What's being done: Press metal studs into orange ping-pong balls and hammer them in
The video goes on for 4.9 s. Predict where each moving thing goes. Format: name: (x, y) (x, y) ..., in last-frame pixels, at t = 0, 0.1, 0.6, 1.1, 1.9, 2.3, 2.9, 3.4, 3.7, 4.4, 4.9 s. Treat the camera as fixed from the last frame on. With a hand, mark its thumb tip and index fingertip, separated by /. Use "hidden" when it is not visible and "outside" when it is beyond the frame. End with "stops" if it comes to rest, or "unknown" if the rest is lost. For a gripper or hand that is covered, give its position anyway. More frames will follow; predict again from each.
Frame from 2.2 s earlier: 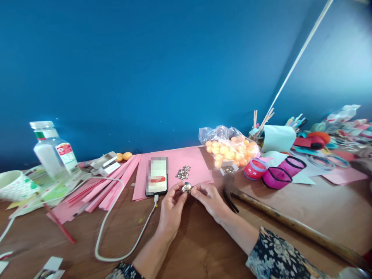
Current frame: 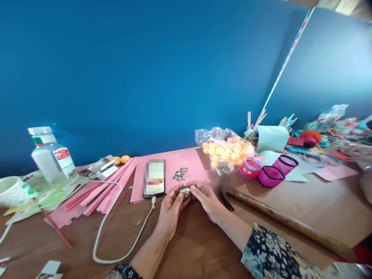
small metal stud: hidden hidden hidden hidden (179, 173) (181, 190) hidden hidden hidden hidden hidden
left hand: (183, 193)/(184, 185) (183, 192)/(184, 185) (178, 191)/(179, 185) (177, 191)/(179, 187) (176, 191)/(177, 185) (176, 191)/(178, 186) (176, 191)/(176, 182) stops
right hand: (191, 188)/(186, 186) (190, 189)/(187, 186) (189, 170)/(186, 168) (189, 169)/(187, 169) (181, 174)/(181, 176) (185, 191)/(182, 191) (185, 195)/(186, 197) stops

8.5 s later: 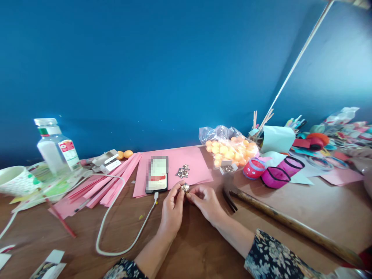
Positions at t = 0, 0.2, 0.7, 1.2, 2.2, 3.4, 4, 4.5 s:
wooden-handled claw hammer: (278, 216) (278, 216) (278, 216) (282, 220) (242, 222) (246, 221) (244, 218) (240, 225)
left hand: (184, 191)/(183, 180) (184, 191)/(185, 182) (185, 189)/(183, 180) (182, 189)/(182, 180) (193, 196)/(189, 183) (194, 197)/(189, 183) (185, 190)/(185, 178) (187, 192)/(187, 183)
right hand: (188, 194)/(189, 197) (188, 193)/(191, 196) (189, 192)/(191, 194) (239, 198)/(237, 190) (228, 214)/(234, 222) (231, 212)/(236, 222) (227, 210)/(233, 220) (223, 212)/(231, 221)

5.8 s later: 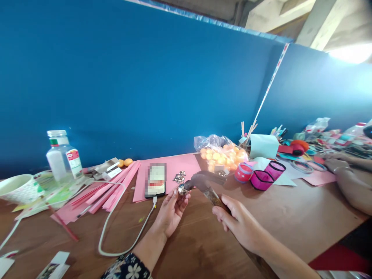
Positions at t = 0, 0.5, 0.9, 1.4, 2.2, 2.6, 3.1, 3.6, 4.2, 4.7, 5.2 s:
silver stud-covered ball: (183, 190) (183, 190) (183, 193) (185, 191) (184, 195) (186, 196) (180, 193) (186, 194) (145, 167) stops
wooden-handled claw hammer: (228, 213) (229, 213) (227, 215) (230, 213) (229, 217) (233, 216) (258, 218) (253, 214) (248, 213) stops
left hand: (179, 191)/(183, 187) (180, 192)/(183, 188) (180, 191)/(184, 186) (182, 193)/(182, 183) (182, 193)/(186, 191) (183, 193)/(188, 193) (177, 192)/(182, 191) (181, 191)/(185, 190) (143, 165)/(144, 162) unknown
right hand: (215, 207)/(221, 216) (215, 208)/(222, 216) (215, 209)/(222, 217) (216, 208)/(222, 217) (218, 209)/(225, 219) (221, 207)/(223, 218) (231, 207)/(228, 198) (228, 202)/(226, 192) (180, 225)/(177, 230) (181, 225)/(178, 228) (180, 228)/(178, 231)

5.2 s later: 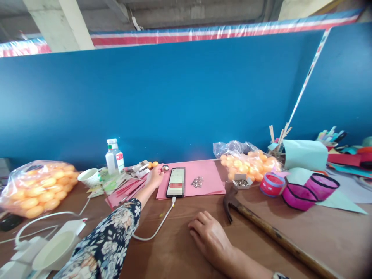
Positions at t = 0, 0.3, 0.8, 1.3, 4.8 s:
left hand: (165, 172)/(165, 166) (169, 167)/(169, 165) (166, 163)/(167, 162) (175, 168)/(175, 163) (203, 223)/(208, 211)
right hand: (194, 229)/(192, 231) (194, 228)/(193, 231) (193, 226)/(192, 227) (195, 226)/(191, 226) (241, 147)/(242, 144)

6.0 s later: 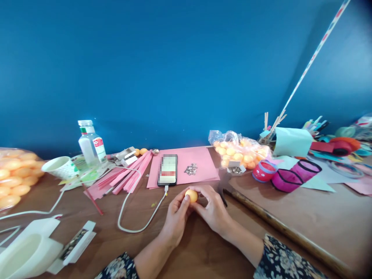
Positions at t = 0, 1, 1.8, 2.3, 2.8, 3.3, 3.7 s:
wooden-handled claw hammer: (269, 219) (276, 224) (285, 220) stops
left hand: (188, 196)/(192, 186) (185, 193)/(191, 194) (183, 192)/(191, 192) (186, 195)/(194, 194) stops
right hand: (193, 203)/(190, 190) (240, 199)/(233, 187) (253, 199)/(248, 188) (224, 188)/(217, 181) unknown

